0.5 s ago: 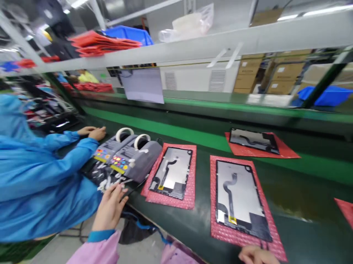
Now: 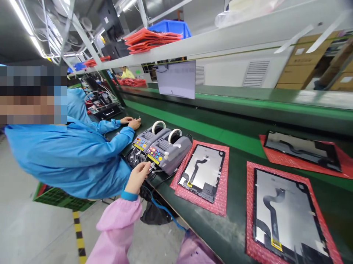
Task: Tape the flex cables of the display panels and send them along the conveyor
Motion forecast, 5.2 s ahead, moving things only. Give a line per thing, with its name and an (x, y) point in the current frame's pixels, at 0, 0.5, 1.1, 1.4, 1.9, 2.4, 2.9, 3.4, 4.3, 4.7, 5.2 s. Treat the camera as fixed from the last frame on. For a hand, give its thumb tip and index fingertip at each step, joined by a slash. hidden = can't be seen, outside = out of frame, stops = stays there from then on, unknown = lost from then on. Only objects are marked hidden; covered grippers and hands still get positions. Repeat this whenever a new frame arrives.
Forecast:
display panel on red bubble wrap: (287, 219) (287, 219) (287, 219) (287, 219) (287, 219) (287, 219) (287, 219) (287, 219) (298, 131) (285, 128) (285, 128)
display panel on red bubble wrap: (301, 150) (301, 150) (301, 150) (301, 150) (301, 150) (301, 150) (301, 150) (301, 150) (301, 150) (224, 123) (245, 171)
black tweezers: hidden hidden outside (311, 242) outside (290, 191) (288, 186) (314, 175) hidden hidden (287, 190)
small white tape piece: (151, 166) (225, 214) (259, 233) (273, 255) (291, 252) (269, 199) (268, 192) hidden hidden hidden hidden
left hand: (148, 161)/(148, 160) (221, 211)/(216, 219) (258, 229)/(251, 238) (271, 256)/outside (273, 248)/(279, 242) (254, 206)/(272, 210) (256, 210)/(273, 205) (260, 218)/(266, 207) (263, 227)/(265, 208) (258, 214)/(264, 207) (233, 183)/(236, 174)

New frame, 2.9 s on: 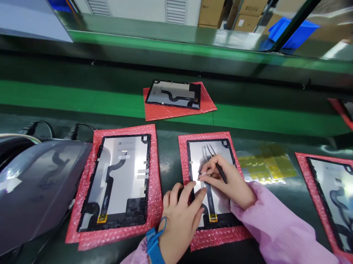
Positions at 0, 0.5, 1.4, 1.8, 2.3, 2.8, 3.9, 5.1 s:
display panel on red bubble wrap: (214, 182) (214, 182) (219, 92) (207, 91) stops
display panel on red bubble wrap: (174, 95) (174, 95) (174, 95) (133, 89) (172, 167) (229, 214) hidden (200, 186)
black tweezers: (217, 164) (234, 141) hidden hidden (219, 195) (266, 204) (269, 179) (253, 245)
left hand: (195, 204)/(208, 189) (200, 205)/(203, 190) (204, 207)/(202, 189) (198, 199)/(202, 189) (162, 199)/(168, 170) (198, 217)/(191, 192) unknown
right hand: (200, 176)/(212, 172) (211, 150)/(226, 148) (234, 70)/(253, 68) (169, 104)/(156, 105) (200, 196)/(186, 184) (245, 204)/(257, 204) (269, 172)/(255, 170) (241, 233)/(248, 246)

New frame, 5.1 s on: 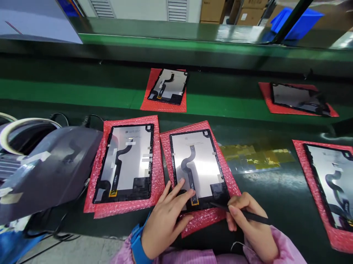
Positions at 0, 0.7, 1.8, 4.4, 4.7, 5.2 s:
black tweezers: (243, 213) (263, 169) (231, 217) (209, 256) (214, 248) (216, 247)
small white tape piece: hidden hidden hidden (154, 221) (173, 217) (179, 219)
yellow film tape piece: hidden (241, 159) (196, 203) stops
left hand: (187, 211)/(194, 193) (189, 208)/(196, 190) (190, 211)/(194, 189) (137, 242)/(145, 241) (167, 229)/(170, 232) (174, 228)/(177, 234)
right hand: (232, 204)/(238, 215) (250, 161)/(257, 168) (217, 210)/(223, 218) (194, 253)/(189, 251) (199, 238)/(197, 242) (201, 238)/(198, 243)

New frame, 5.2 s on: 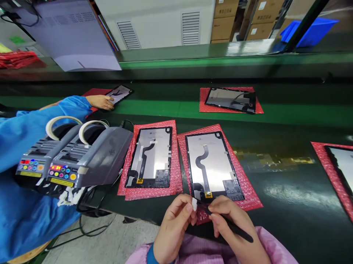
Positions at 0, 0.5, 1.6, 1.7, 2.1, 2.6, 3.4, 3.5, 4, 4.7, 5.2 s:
display panel on red bubble wrap: (212, 166) (212, 166) (212, 166) (212, 166) (212, 166) (211, 168) (251, 84) (249, 80) (219, 93) stops
display panel on red bubble wrap: (231, 100) (231, 100) (231, 100) (231, 100) (231, 100) (231, 100) (231, 100) (231, 100) (163, 100) (164, 112) (217, 168)
black tweezers: (227, 223) (257, 181) (208, 149) (208, 147) (207, 146) (231, 136) hidden hidden hidden (200, 127) (248, 160)
small white tape piece: (194, 204) (208, 221) (198, 167) (198, 165) (198, 164) (198, 162) hidden hidden hidden hidden hidden
left hand: (191, 204)/(193, 213) (203, 228)/(209, 234) (191, 189)/(202, 181) (191, 186)/(202, 176) (196, 184)/(200, 172) (202, 188)/(202, 173) (209, 197)/(208, 176) (209, 197)/(208, 177) (153, 170)/(147, 147) (161, 148)/(168, 137) (193, 162)/(192, 158)
right hand: (214, 215)/(211, 219) (270, 188)/(257, 186) (194, 161)/(208, 157) (193, 158)/(206, 154) (193, 156)/(204, 152) (216, 137)/(227, 136) (270, 74)/(289, 76) (268, 71)/(285, 73) (199, 114)/(190, 113) (190, 131)/(176, 128) (235, 157)/(245, 161)

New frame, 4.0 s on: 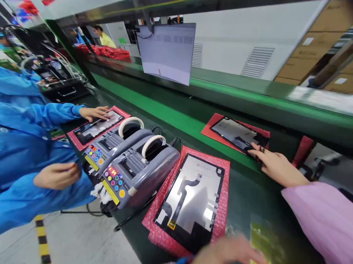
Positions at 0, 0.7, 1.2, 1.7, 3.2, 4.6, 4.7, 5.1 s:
display panel on red bubble wrap: (238, 136) (292, 179) outside outside outside stops
black tweezers: hidden (306, 214) outside outside outside outside outside outside
left hand: (219, 242)/(213, 195) (233, 209)/(232, 184) (262, 247)/(248, 225) unknown
right hand: (264, 163)/(251, 155) (278, 204)/(260, 191) outside outside outside outside outside outside

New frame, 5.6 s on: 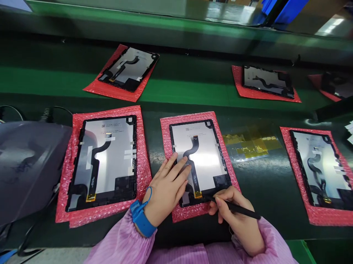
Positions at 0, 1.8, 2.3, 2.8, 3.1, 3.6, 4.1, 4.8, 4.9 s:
black tweezers: (234, 208) hidden hidden (218, 261) (224, 245) (233, 226) (215, 164) (207, 159) (215, 157)
small white tape piece: hidden outside outside (161, 240) (182, 234) (202, 230) (197, 189) (185, 171) (190, 167)
left hand: (183, 179)/(192, 168) outside outside (153, 250)/(158, 249) (178, 241)/(178, 242) (190, 241)/(196, 238) (192, 210)/(203, 195) (197, 201)/(200, 191) (197, 200)/(200, 191)

